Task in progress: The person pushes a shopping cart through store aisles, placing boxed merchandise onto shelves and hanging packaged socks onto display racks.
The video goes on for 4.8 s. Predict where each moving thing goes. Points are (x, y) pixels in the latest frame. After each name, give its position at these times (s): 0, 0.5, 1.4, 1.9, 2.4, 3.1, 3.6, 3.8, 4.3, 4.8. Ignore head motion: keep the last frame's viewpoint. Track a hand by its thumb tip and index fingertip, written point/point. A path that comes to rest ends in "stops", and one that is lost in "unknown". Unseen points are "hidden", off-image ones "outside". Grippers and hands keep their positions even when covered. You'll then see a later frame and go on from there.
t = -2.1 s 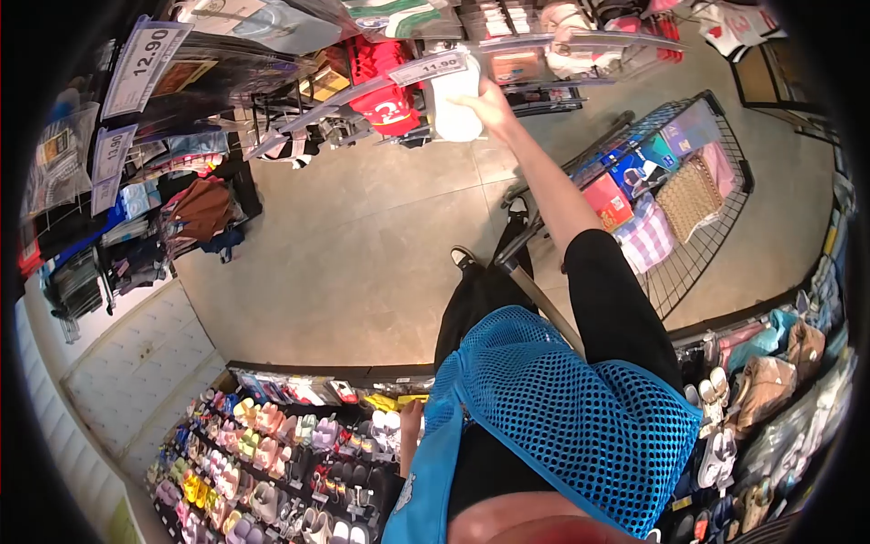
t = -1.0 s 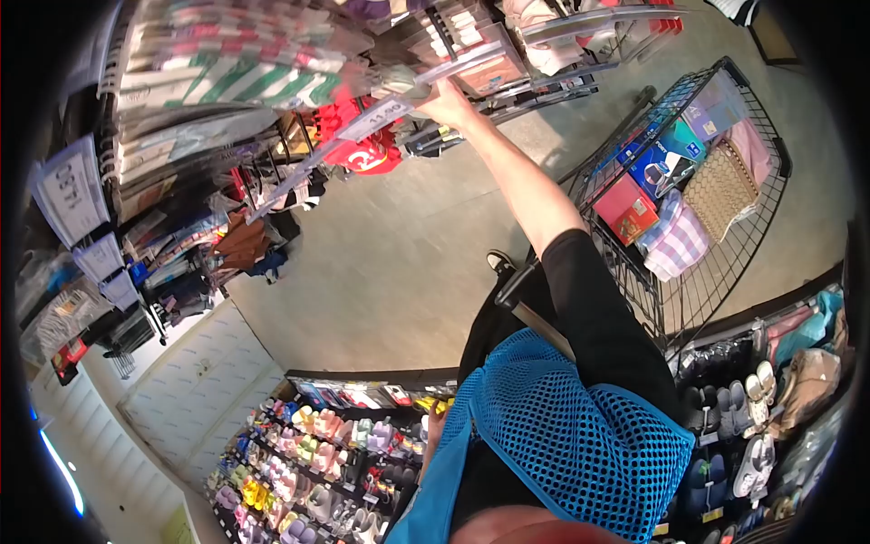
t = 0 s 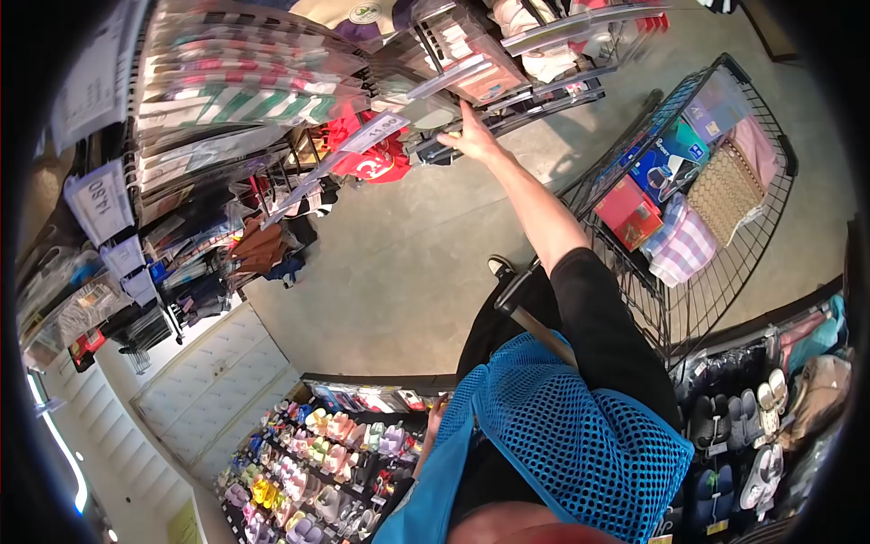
wire shopping cart: (680, 204) (680, 204) (674, 226) (673, 215) (672, 229) (612, 288) (569, 316) (563, 313) (520, 338) (462, 329)
left hand: (450, 405)/(443, 394) (429, 373)/(426, 366) (470, 281)/(473, 259) (531, 295)/(529, 271) (530, 341)/(549, 315) (484, 409)/(482, 393) (473, 436)/(467, 422) (469, 440)/(463, 426) (435, 436)/(431, 426) (387, 420)/(390, 418)
right hand: (437, 141)/(462, 103) (417, 131)/(424, 115) (601, 370)/(611, 364) (600, 353)/(602, 351) (599, 354)/(600, 359) (597, 423)/(600, 420) (580, 440)/(579, 434) (582, 437)/(581, 436) (525, 459)/(523, 464) (457, 420)/(462, 425)

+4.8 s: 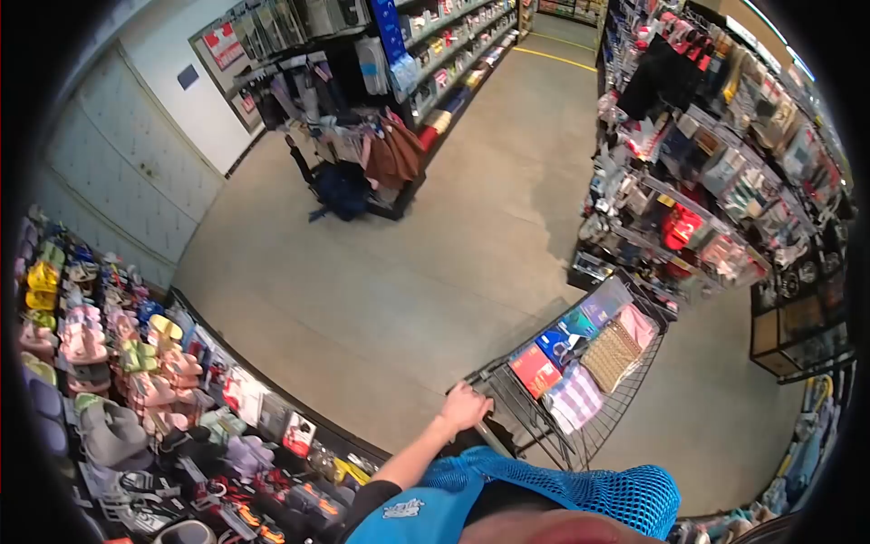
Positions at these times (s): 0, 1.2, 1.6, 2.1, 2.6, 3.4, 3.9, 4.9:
wire shopping cart: (582, 374) (480, 279) (470, 239) (483, 171) (509, 133) (533, 96) (545, 77) (536, 65)
left hand: (490, 401)/(476, 406) (354, 303)/(349, 302) (369, 250)/(363, 252) (419, 166)/(414, 170) (458, 112)/(453, 117) (502, 69)/(498, 73) (519, 55)/(515, 57) (522, 41)/(517, 43)
right hand: (564, 448)/(553, 462) (484, 360)/(484, 376) (500, 292)/(502, 305) (522, 183)/(525, 194) (543, 139)/(549, 144) (565, 92)/(572, 95) (566, 65)/(576, 72) (564, 50)/(566, 55)

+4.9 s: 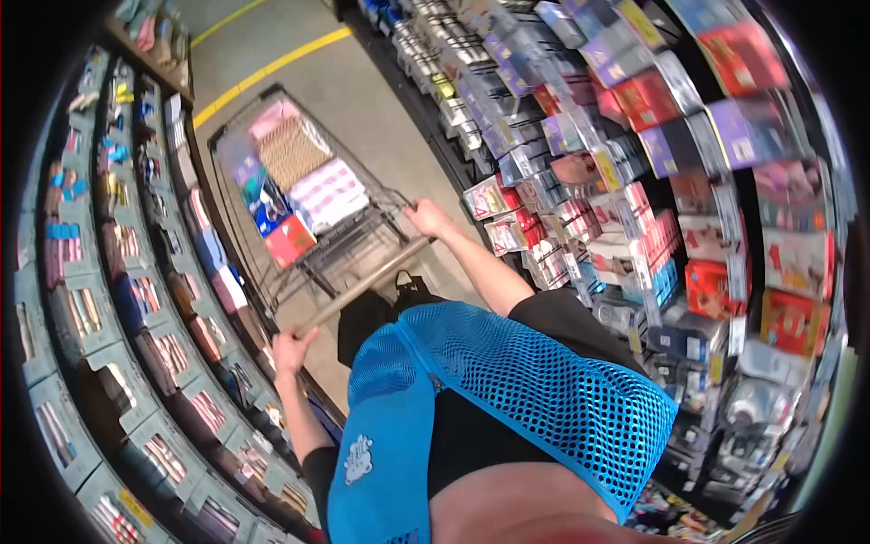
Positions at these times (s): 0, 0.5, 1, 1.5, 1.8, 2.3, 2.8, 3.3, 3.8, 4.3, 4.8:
wire shopping cart: (302, 197) (285, 148) (272, 122) (271, 121) (272, 122) (277, 120) (270, 80) stops
stack of red boxes: (290, 241) (290, 241) (290, 241) (253, 157) (250, 155) (227, 78) (271, 50) (455, 77) (524, 76) (516, 70) (522, 66)
left hand: (314, 331)/(299, 328) (255, 239)/(250, 262) (233, 198)/(226, 217) (234, 188)/(226, 203) (234, 189)/(227, 202) (238, 181)/(229, 195) (247, 84)/(248, 75) (384, 71)/(375, 57) (337, 131)/(323, 97) (337, 133)/(320, 97) unknown
right hand: (410, 206)/(418, 206) (346, 139)/(359, 121) (245, 150)/(256, 129) (252, 145)/(260, 129) (250, 145)/(251, 129) (240, 70)/(246, 77) (277, 64)/(289, 49) (462, 82)/(467, 76) (518, 78)/(540, 86) (507, 80)/(536, 82) (513, 75)/(533, 82)

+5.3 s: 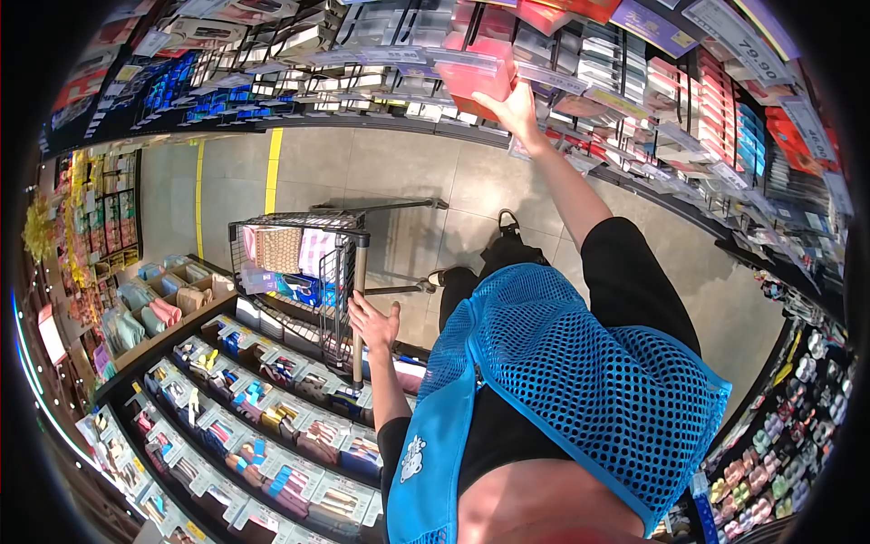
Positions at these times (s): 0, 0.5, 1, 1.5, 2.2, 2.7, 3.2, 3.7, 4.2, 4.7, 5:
stack of red boxes: (476, 79) (471, 94) (474, 86) (475, 88) (475, 78) (470, 80) (499, 100) (480, 85) (485, 84) (473, 86) (481, 85)
right hand: (475, 99)/(498, 70) (474, 118)/(507, 76) (475, 104)/(503, 82) (478, 110)/(506, 81) (476, 93)/(500, 66) (471, 92)/(511, 62) (494, 111)/(519, 95) (481, 100)/(508, 79) (489, 90)/(503, 74) (480, 89)/(494, 71) (479, 83)/(495, 68)

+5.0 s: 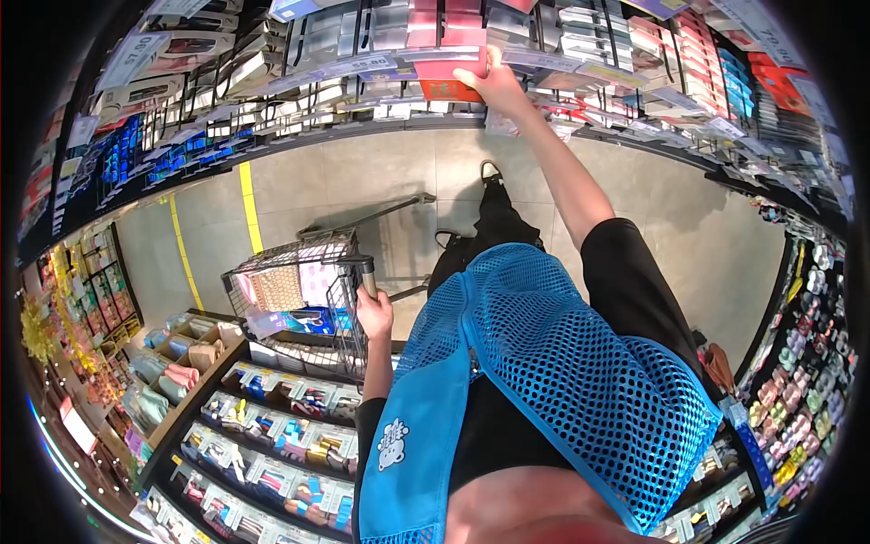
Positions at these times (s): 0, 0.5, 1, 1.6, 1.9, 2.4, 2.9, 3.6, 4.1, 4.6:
wire shopping cart: (296, 296) (301, 312) (296, 313) (296, 338) (298, 328) (301, 343) (288, 348) (245, 338) (228, 338) (218, 335)
stack of red boxes: (451, 73) (455, 55) (455, 55) (455, 55) (455, 55) (455, 55) (455, 55) hidden hidden hidden
left hand: (378, 292)/(367, 287) (378, 289)/(368, 289) (375, 287)/(361, 280) (358, 317)/(344, 311) (374, 380)/(371, 382) (372, 390)/(382, 391) (328, 445)/(328, 435) outside outside (209, 531)/(195, 529)
right hand: (455, 76)/(466, 55) (449, 83)/(465, 81) (516, 54)/(514, 52) (444, 216)/(442, 210) (386, 235)/(384, 224) (326, 306)/(313, 278) (318, 318)/(303, 297) (256, 311)/(242, 297) (228, 312)/(215, 299) (216, 312)/(203, 298)

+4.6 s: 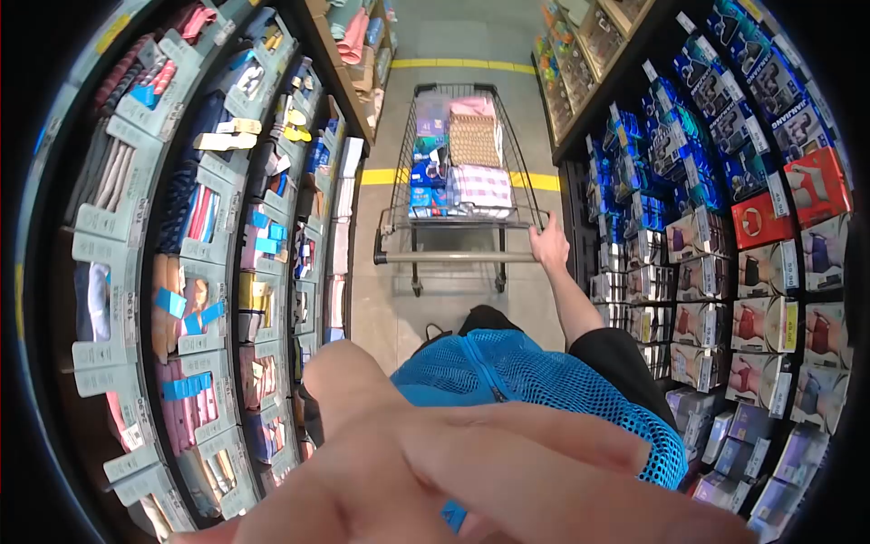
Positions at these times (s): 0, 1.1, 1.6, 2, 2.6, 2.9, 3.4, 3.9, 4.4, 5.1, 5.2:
wire shopping cart: (459, 166) (458, 72) (458, 72) (458, 72) (458, 72) (457, 45) (457, 81) (452, 95) (462, 90) stops
blue Pro Comfort boxes: (428, 162) (428, 162) (428, 162) (428, 162) (428, 162) (428, 162) (441, 111) (436, 92) (458, 52) (576, 117) (611, 159)
blue Pro Comfort boxes: hidden hidden hidden hidden hidden hidden hidden hidden (429, 52) (550, 80) (568, 97)
left hand: outside (231, 41)/outside unknown
right hand: (535, 227)/(554, 211) (665, 24)/outside unknown

